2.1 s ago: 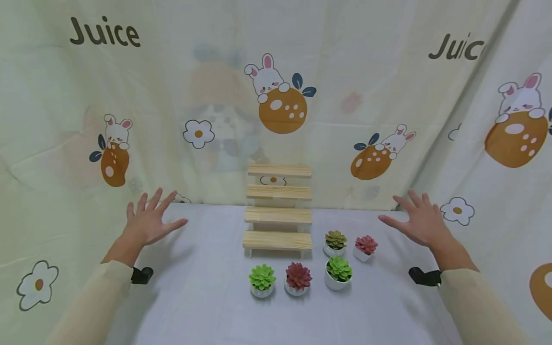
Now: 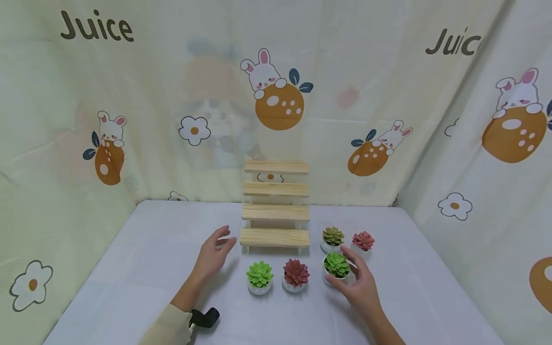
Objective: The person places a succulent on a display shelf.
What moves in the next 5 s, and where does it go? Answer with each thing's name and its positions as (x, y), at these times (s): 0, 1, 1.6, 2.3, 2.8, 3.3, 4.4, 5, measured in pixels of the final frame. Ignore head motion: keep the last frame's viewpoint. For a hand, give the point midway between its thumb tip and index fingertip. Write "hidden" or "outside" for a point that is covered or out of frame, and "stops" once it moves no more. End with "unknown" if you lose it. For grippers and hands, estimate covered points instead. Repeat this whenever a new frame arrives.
green succulent in a tall white pot: (336, 269) (336, 269) (336, 269) (329, 259) (319, 246) (309, 230) (285, 200) (280, 184)
left hand: (243, 229) (255, 231) stops
right hand: (341, 257) (341, 261) (341, 262) (335, 253) (326, 241) (316, 227) (293, 197) (288, 181)

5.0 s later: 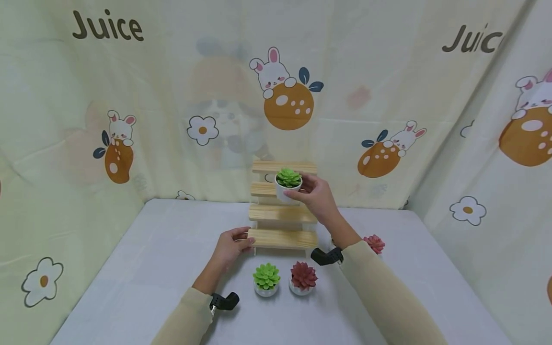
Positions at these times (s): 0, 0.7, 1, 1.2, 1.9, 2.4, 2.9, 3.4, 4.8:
green succulent in a tall white pot: (288, 185) (278, 163) (276, 159) (274, 156) (269, 154) stops
right hand: (297, 182) (287, 162) (284, 158) (283, 155) (279, 153) (281, 153) (290, 158) (305, 179) (369, 252)

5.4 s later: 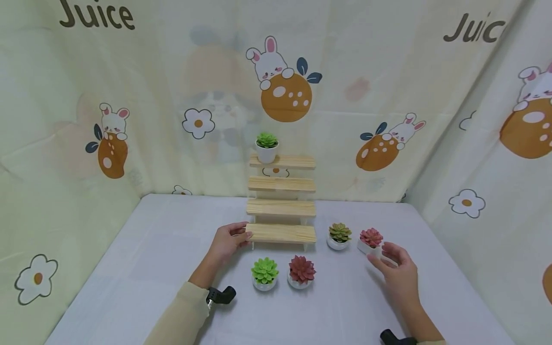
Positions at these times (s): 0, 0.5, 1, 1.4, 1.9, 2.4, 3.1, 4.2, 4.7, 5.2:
small pink succulent in a white pot: (370, 241) (370, 241) (370, 241) (370, 240) (372, 229) (364, 213) (341, 190) (310, 157) (305, 153) (300, 151)
right hand: (383, 246) (380, 238) (378, 238) (379, 238) (380, 229) (371, 213) (350, 190) (320, 157) (314, 154) (312, 152)

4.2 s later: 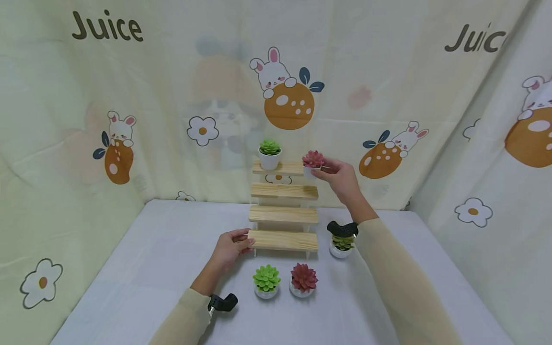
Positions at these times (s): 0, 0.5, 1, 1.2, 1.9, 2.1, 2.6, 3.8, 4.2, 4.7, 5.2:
small pink succulent in a white pot: (312, 164) (307, 160) (303, 158) stops
right hand: (322, 164) (316, 161) (315, 159) (313, 158) (317, 159) (324, 162) (338, 189) (350, 242) (349, 244) (348, 244) (343, 237)

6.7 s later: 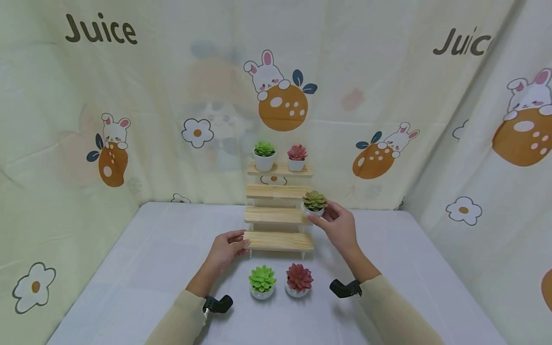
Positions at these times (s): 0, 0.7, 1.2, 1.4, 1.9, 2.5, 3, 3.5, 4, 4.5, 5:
olive-green succulent in a white pot: (314, 204) (292, 191) (276, 185) (272, 185) (267, 183) stops
right hand: (322, 206) (300, 193) (284, 188) (280, 188) (275, 186) (274, 184) (280, 186) (300, 201) (312, 235) (311, 270) (308, 277)

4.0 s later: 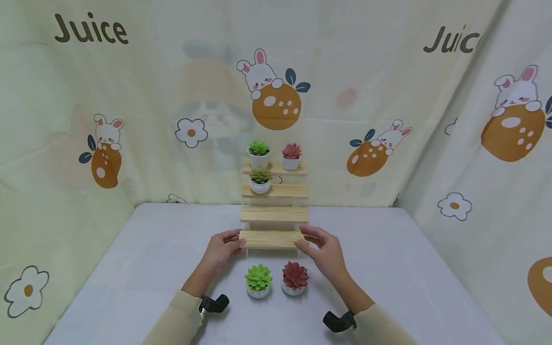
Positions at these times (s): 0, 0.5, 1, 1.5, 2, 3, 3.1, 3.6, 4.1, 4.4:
dark red succulent in a white pot: (295, 278) (295, 278) (295, 277) (295, 277) (297, 273) (300, 229) (300, 225) (301, 205) (297, 189) (294, 184)
right hand: (307, 233) (307, 268) (304, 275) (303, 276) (304, 272) (308, 230) (308, 226) (308, 206) (303, 190) (301, 185)

